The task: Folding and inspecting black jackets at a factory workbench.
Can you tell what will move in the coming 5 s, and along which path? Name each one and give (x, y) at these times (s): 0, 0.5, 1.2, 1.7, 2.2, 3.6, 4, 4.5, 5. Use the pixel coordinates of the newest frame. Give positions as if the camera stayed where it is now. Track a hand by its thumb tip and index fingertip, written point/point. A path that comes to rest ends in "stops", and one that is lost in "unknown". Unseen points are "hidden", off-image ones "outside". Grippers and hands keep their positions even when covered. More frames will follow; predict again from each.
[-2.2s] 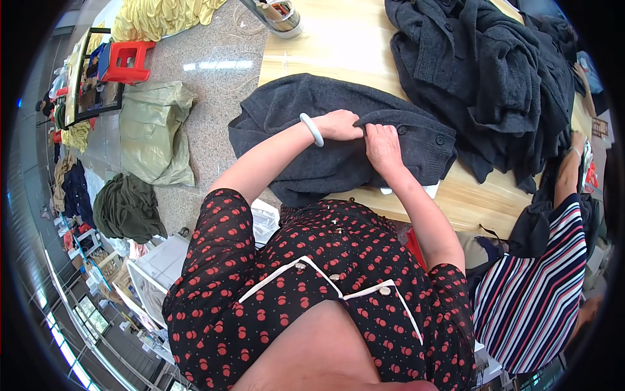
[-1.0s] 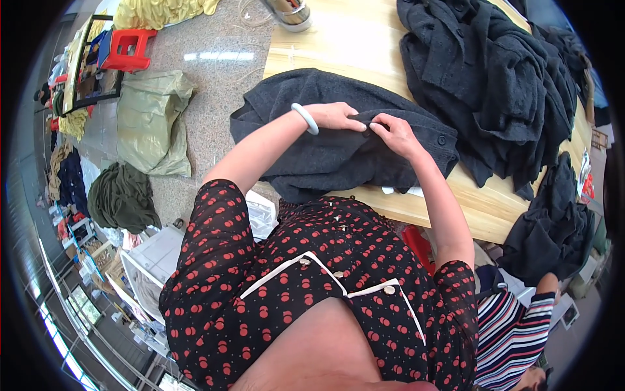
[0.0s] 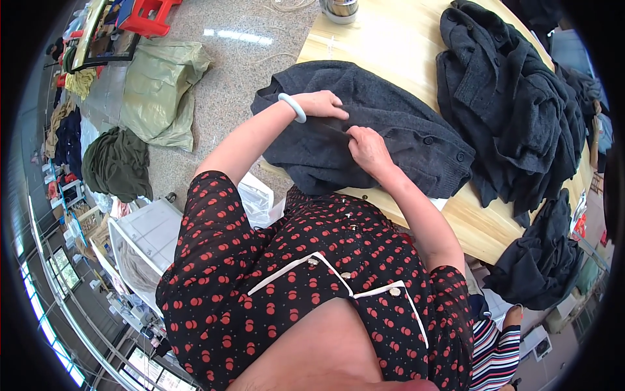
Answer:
dark grey buttoned knit jacket: (356, 130) (355, 133) (369, 128) (358, 121) (357, 129) (409, 87) hidden hidden hidden
dark grey buttoned knit jacket: (493, 88) (493, 88) (493, 88) (493, 88) (493, 88) (493, 88) (493, 88) (497, 86) (505, 93)
left hand: (347, 119)/(336, 115) (348, 125)/(340, 123) (346, 131)/(339, 123) (351, 129)/(348, 124) (315, 74)/(310, 81) (294, 146)/(293, 152) (317, 151)/(315, 152) (354, 135)/(350, 130) (392, 130)/(389, 125)
right hand: (354, 139)/(351, 135) (356, 139)/(355, 134) (359, 130)/(360, 130) (366, 131)/(368, 133) (389, 123)/(401, 97) (484, 14)/(480, 14) (567, 48)/(563, 48) (497, 77)/(503, 81) (504, 144)/(502, 131)

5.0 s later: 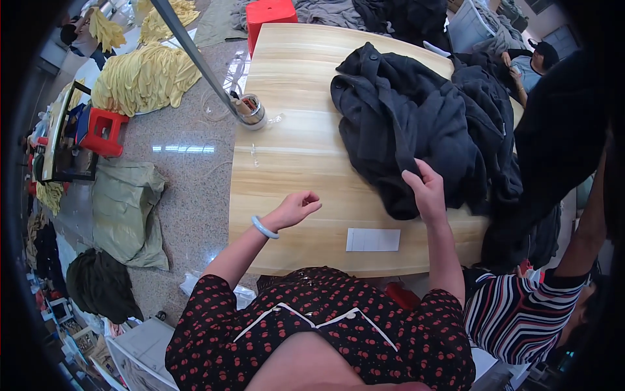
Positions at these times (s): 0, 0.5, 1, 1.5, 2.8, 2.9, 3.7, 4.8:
dark grey buttoned knit jacket: (395, 127) (363, 167) (352, 168) (340, 160) (298, 195) (291, 192) (300, 199) (304, 204)
left hand: (319, 205)/(317, 202) (308, 148)/(324, 151) (309, 157)/(325, 158) (240, 142)/(264, 136) (208, 215)/(207, 208) (202, 210)/(201, 202) (301, 276)/(312, 260) (302, 213)/(301, 210)
right hand: (405, 171)/(401, 161) (306, 293)/(290, 283) (295, 288)/(280, 273) (346, 238)/(349, 228) (393, 81)/(390, 74) (413, 71)/(412, 62) (355, 248)/(358, 242) (336, 278)/(341, 264)

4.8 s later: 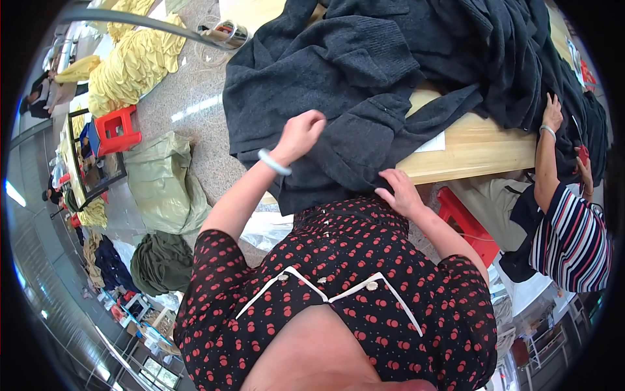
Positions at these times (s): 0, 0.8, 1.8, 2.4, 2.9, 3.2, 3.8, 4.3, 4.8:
dark grey buttoned knit jacket: (327, 112) (339, 101) (273, 128) (284, 117) (295, 125) (297, 129) (291, 125) (290, 123) (305, 120)
left hand: (324, 122)/(322, 119) (399, 84)/(398, 82) (351, 84)/(353, 84) (376, 90)/(377, 91) (396, 112)/(378, 101) (381, 101)/(372, 100) (373, 102)/(371, 100) (359, 90)/(365, 85) (371, 139)/(360, 128)
right hand: (380, 192)/(383, 174) (469, 171)/(465, 162) (370, 89)/(362, 83) (399, 100)/(384, 82) (399, 97)/(386, 86) (389, 95)/(379, 86) (395, 96)/(387, 93) (375, 89)/(368, 87) (421, 61)/(400, 51)

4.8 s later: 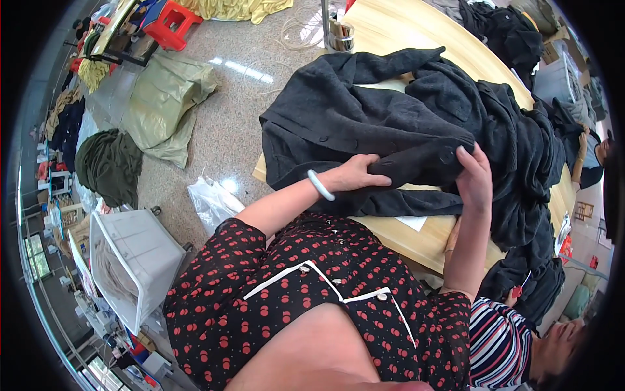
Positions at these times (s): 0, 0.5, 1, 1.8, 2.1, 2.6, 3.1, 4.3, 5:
dark grey buttoned knit jacket: (356, 132) (369, 141) (379, 145) (342, 139) (341, 142) (341, 142) (334, 145) (342, 136) (347, 143)
left hand: (386, 179)/(380, 169) (346, 150)/(349, 128) (294, 158)/(290, 150) (375, 176)/(373, 166) (382, 183)/(383, 173) (388, 180)/(381, 176) (391, 171)/(383, 173) (373, 167)/(375, 165) (377, 170)/(374, 171)
right hand: (461, 148)/(452, 135) (495, 177)/(488, 159) (494, 190)/(489, 174) (374, 189)/(380, 184) (382, 189)/(384, 189) (389, 185)/(388, 181) (393, 177)/(393, 172) (392, 173)/(392, 169) (392, 167)/(390, 155)

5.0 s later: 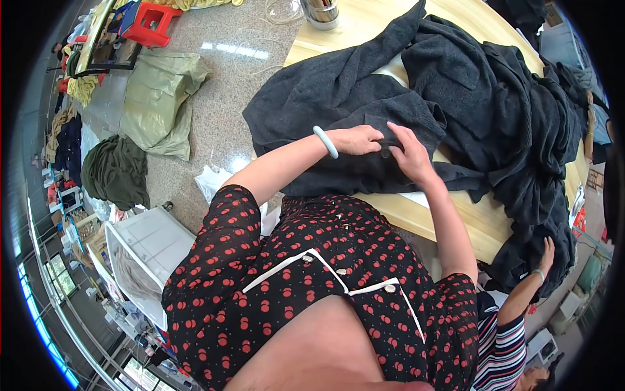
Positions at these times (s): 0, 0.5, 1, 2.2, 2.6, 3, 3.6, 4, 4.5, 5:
left hand: (378, 148)/(375, 149) (348, 148)/(347, 142) (347, 148)/(342, 146) (344, 141)/(342, 146) (341, 152)/(339, 144) (343, 151)/(339, 145) (338, 152)/(340, 141) (338, 148)/(343, 143) (340, 147)/(340, 146) (337, 146)/(334, 147)
right hand: (393, 145)/(391, 132) (397, 143)/(396, 135) (355, 158)/(357, 154) (351, 151)/(354, 147) (353, 149)/(354, 146) (353, 147)/(353, 148) (353, 152)/(353, 151) (357, 150)/(355, 139) (408, 137)/(411, 129) (350, 157)/(353, 150)

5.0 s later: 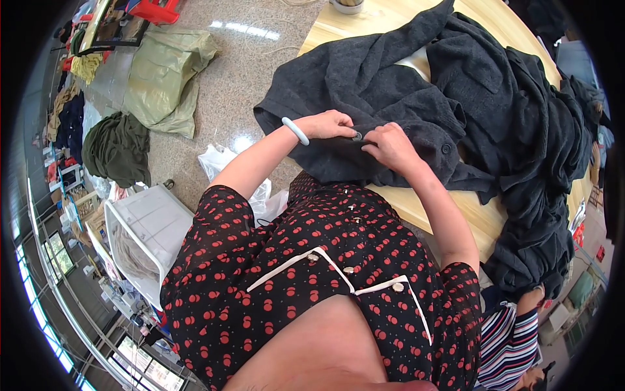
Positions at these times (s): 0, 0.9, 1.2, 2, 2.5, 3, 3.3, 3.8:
dark grey buttoned knit jacket: (359, 109) (366, 102) (371, 106) (374, 106) (373, 110) (364, 134) (375, 139) hidden
left hand: (353, 134)/(349, 134) (361, 121)/(357, 128) (353, 125)/(347, 128) (350, 135)/(350, 131) (359, 138)/(362, 135) (377, 178)/(400, 179) (306, 43)/(318, 52) (262, 95)/(265, 98)
right hand: (366, 147)/(370, 140) (372, 131)/(371, 129) (363, 137)/(363, 134) (364, 137)/(364, 136) (375, 138)/(372, 131) (376, 137)/(369, 102) (406, 157)/(393, 135) unknown

